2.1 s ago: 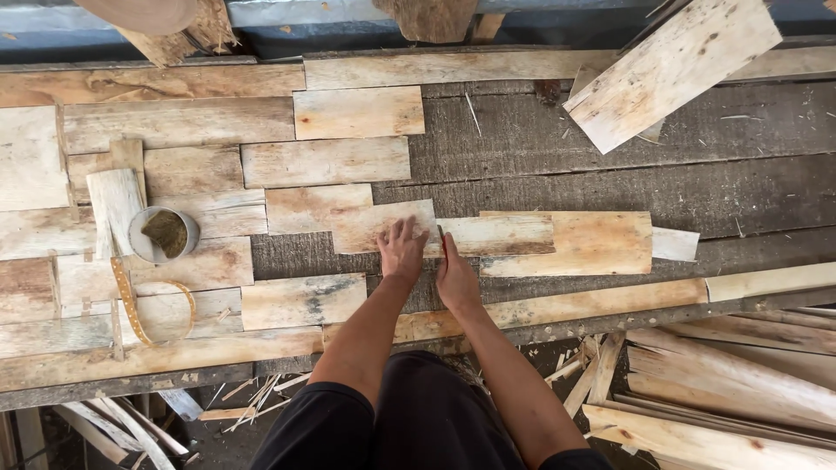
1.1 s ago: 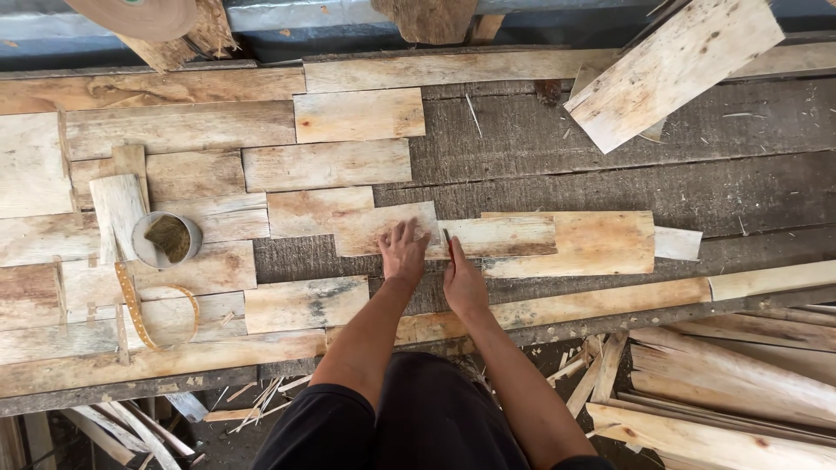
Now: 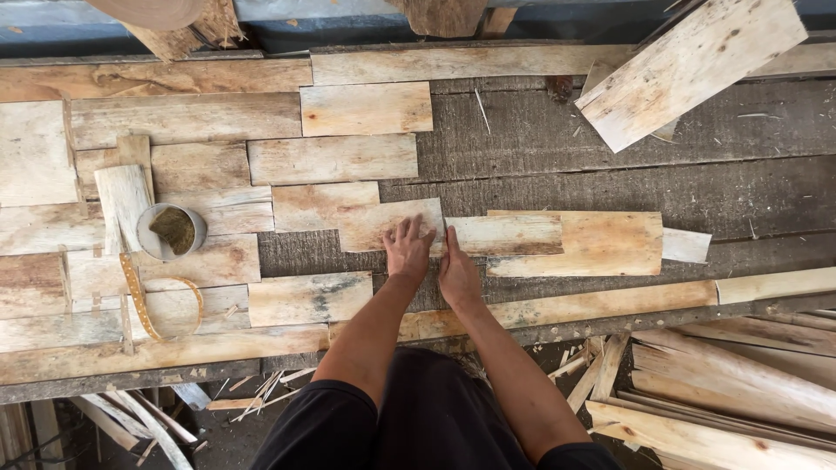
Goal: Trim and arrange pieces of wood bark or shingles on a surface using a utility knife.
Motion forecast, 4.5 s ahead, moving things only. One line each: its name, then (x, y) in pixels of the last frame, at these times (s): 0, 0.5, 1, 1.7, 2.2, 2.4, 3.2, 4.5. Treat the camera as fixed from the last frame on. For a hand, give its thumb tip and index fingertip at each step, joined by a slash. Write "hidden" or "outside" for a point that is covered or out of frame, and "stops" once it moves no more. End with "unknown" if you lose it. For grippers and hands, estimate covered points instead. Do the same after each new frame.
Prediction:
red utility knife: (445, 240) (446, 244) (446, 255) (481, 245) (491, 257) (491, 257) (491, 257) (475, 251)
short reddish-stained wood veneer piece: (391, 226) (391, 226) (391, 226) (388, 229) (384, 251) (385, 260) (373, 267) (379, 268)
left hand: (419, 252)/(433, 230) (419, 254)/(433, 231) (420, 250)/(432, 232) (424, 253)/(418, 203) (428, 268)/(413, 217) (428, 271)/(402, 212) (346, 259)/(352, 269) (342, 268)/(350, 263)
right hand: (444, 253)/(455, 225) (445, 266)/(455, 234) (445, 280)/(456, 247) (477, 255)/(485, 244) (446, 255)/(443, 228) (450, 253)/(452, 232) (424, 269)/(421, 252) (472, 263)/(482, 241)

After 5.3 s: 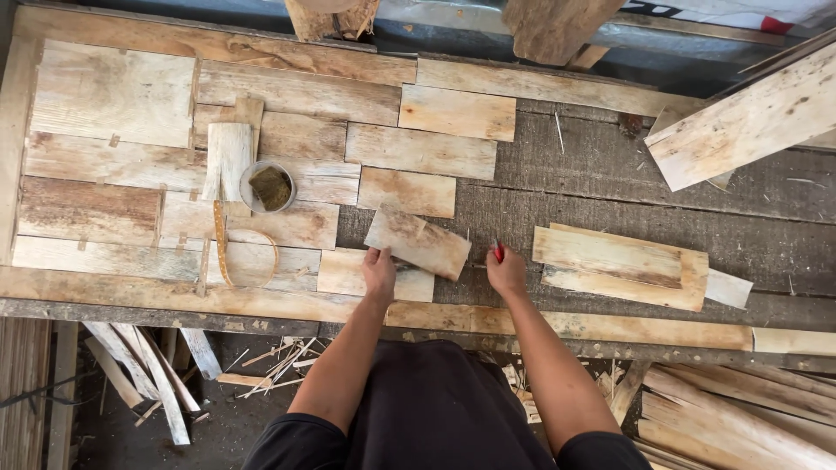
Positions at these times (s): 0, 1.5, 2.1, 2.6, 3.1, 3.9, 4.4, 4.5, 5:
red utility knife: (499, 253) (451, 248) (443, 232) (445, 232) (448, 233) (457, 244) (467, 244) (465, 243) (458, 235)
short reddish-stained wood veneer piece: (418, 243) (394, 229) (391, 228) (390, 228) (392, 229) (400, 228) (409, 227) (407, 228) (403, 232)
left hand: (388, 245)/(391, 243) (366, 271)/(367, 246) (366, 272)/(369, 244) (369, 271)/(369, 244) (370, 270)/(370, 244) (369, 273)/(369, 240) (363, 277)/(375, 240) (362, 276)/(373, 240) (374, 262)/(359, 232)
right hand: (489, 250)/(493, 248) (443, 234)/(444, 234) (436, 230)/(439, 229) (438, 234)/(445, 229) (439, 234)/(445, 230) (449, 231)/(452, 234) (459, 232)/(460, 235) (456, 231)/(457, 234) (453, 232)/(457, 229)

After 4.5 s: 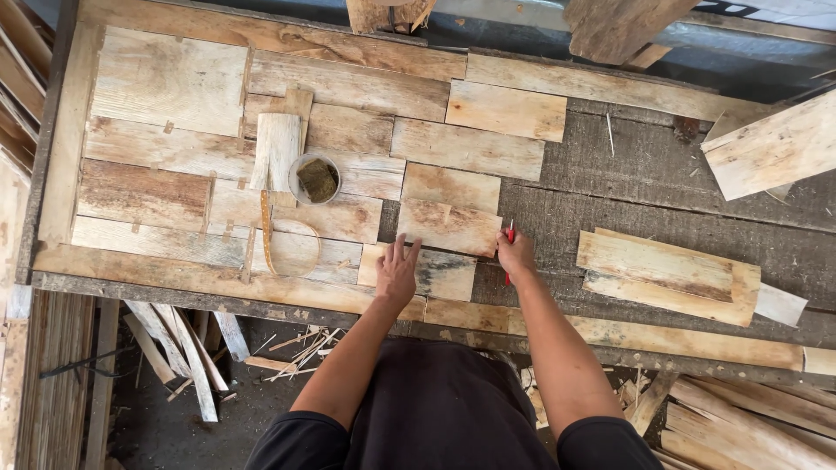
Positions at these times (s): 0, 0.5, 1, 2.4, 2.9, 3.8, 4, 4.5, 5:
red utility knife: (509, 245) (504, 238) (496, 230) (507, 233) (509, 260) (495, 251) stops
short reddish-stained wood veneer piece: (449, 227) (446, 231) (445, 232) (451, 227) (445, 239) (434, 228) stops
left hand: (404, 274)/(417, 238) (418, 261)/(403, 229) (422, 236)/(408, 206) (417, 234)/(416, 203) (397, 225)/(396, 222) (402, 273)/(411, 244) stops
right hand: (498, 233)/(498, 235) (496, 234)/(500, 230) (494, 230)/(494, 214) (499, 229)/(506, 213) (494, 246)/(494, 245) (481, 237)/(484, 238) stops

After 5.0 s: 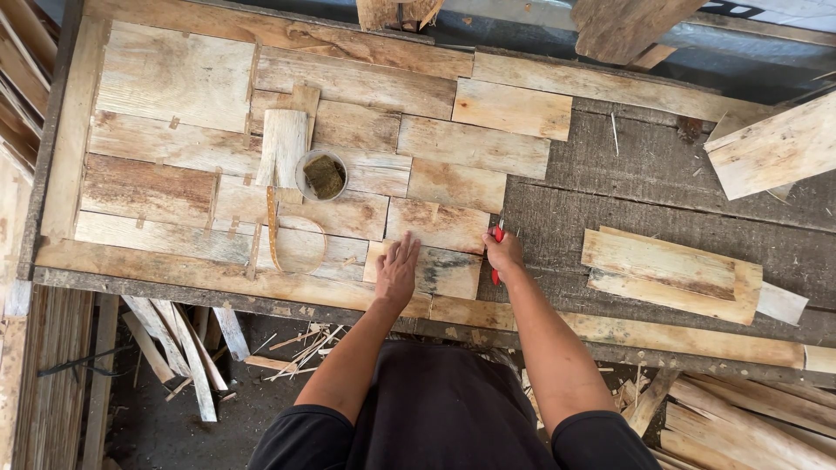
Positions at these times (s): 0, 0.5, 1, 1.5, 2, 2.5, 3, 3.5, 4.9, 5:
red utility knife: (496, 249) (496, 248) (495, 247) (497, 237) (495, 237) (495, 235) (495, 236) (498, 239) (489, 228) (475, 224)
left hand: (407, 271)/(416, 239) (406, 271)/(416, 239) (408, 271)/(415, 239) (408, 269)/(415, 238) (408, 271)/(417, 237) (406, 265)/(418, 234) (411, 256)/(421, 222) (415, 256)/(423, 226) (418, 255)/(428, 217) (418, 254)/(428, 218)

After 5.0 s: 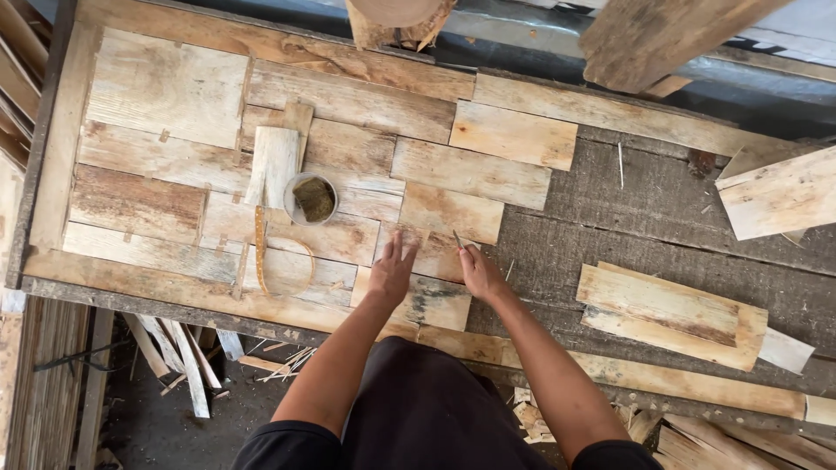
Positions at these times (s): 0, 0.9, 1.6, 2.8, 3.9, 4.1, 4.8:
red utility knife: (462, 249) (398, 228) (393, 228) (395, 227) (411, 229) (417, 230) (428, 234)
right hand: (461, 250)/(459, 254) (402, 231)/(398, 220) (397, 230)/(394, 221) (403, 231)/(398, 222) (416, 236)/(418, 230) (422, 237)/(419, 227) (437, 239)/(431, 230)

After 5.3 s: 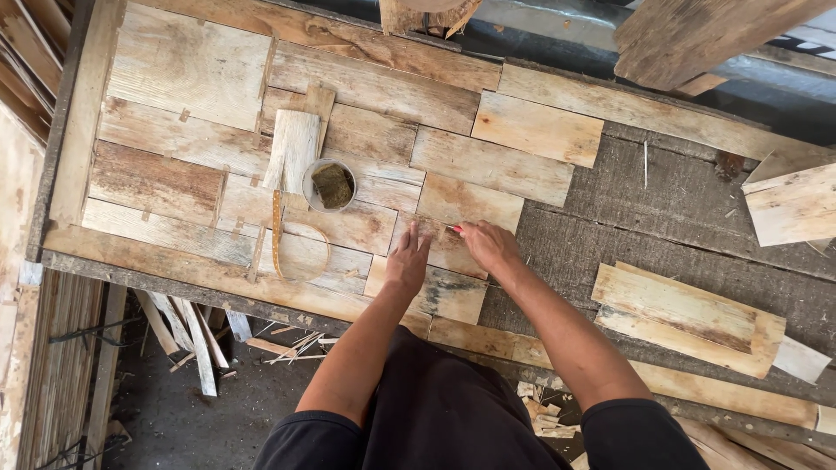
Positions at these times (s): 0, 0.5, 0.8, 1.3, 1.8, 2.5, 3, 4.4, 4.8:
red utility knife: (458, 228) (465, 231) (469, 232) (473, 233) (480, 235) (497, 239) (517, 245) (470, 276) (491, 255)
left hand: (416, 262)/(426, 232) (416, 262)/(426, 234) (415, 263)/(427, 233) (414, 264)/(426, 233) (413, 265)/(425, 233) (413, 265)/(426, 234) (413, 262)/(427, 233) (379, 219)/(384, 209) (415, 245)/(420, 221)
right hand: (468, 237)/(467, 234) (476, 238)/(469, 226) (480, 238)/(473, 228) (485, 240)/(483, 240) (489, 243)/(483, 231) (504, 247)/(497, 235) (526, 251)/(518, 241) (460, 287)/(465, 287) (484, 259)/(488, 255)

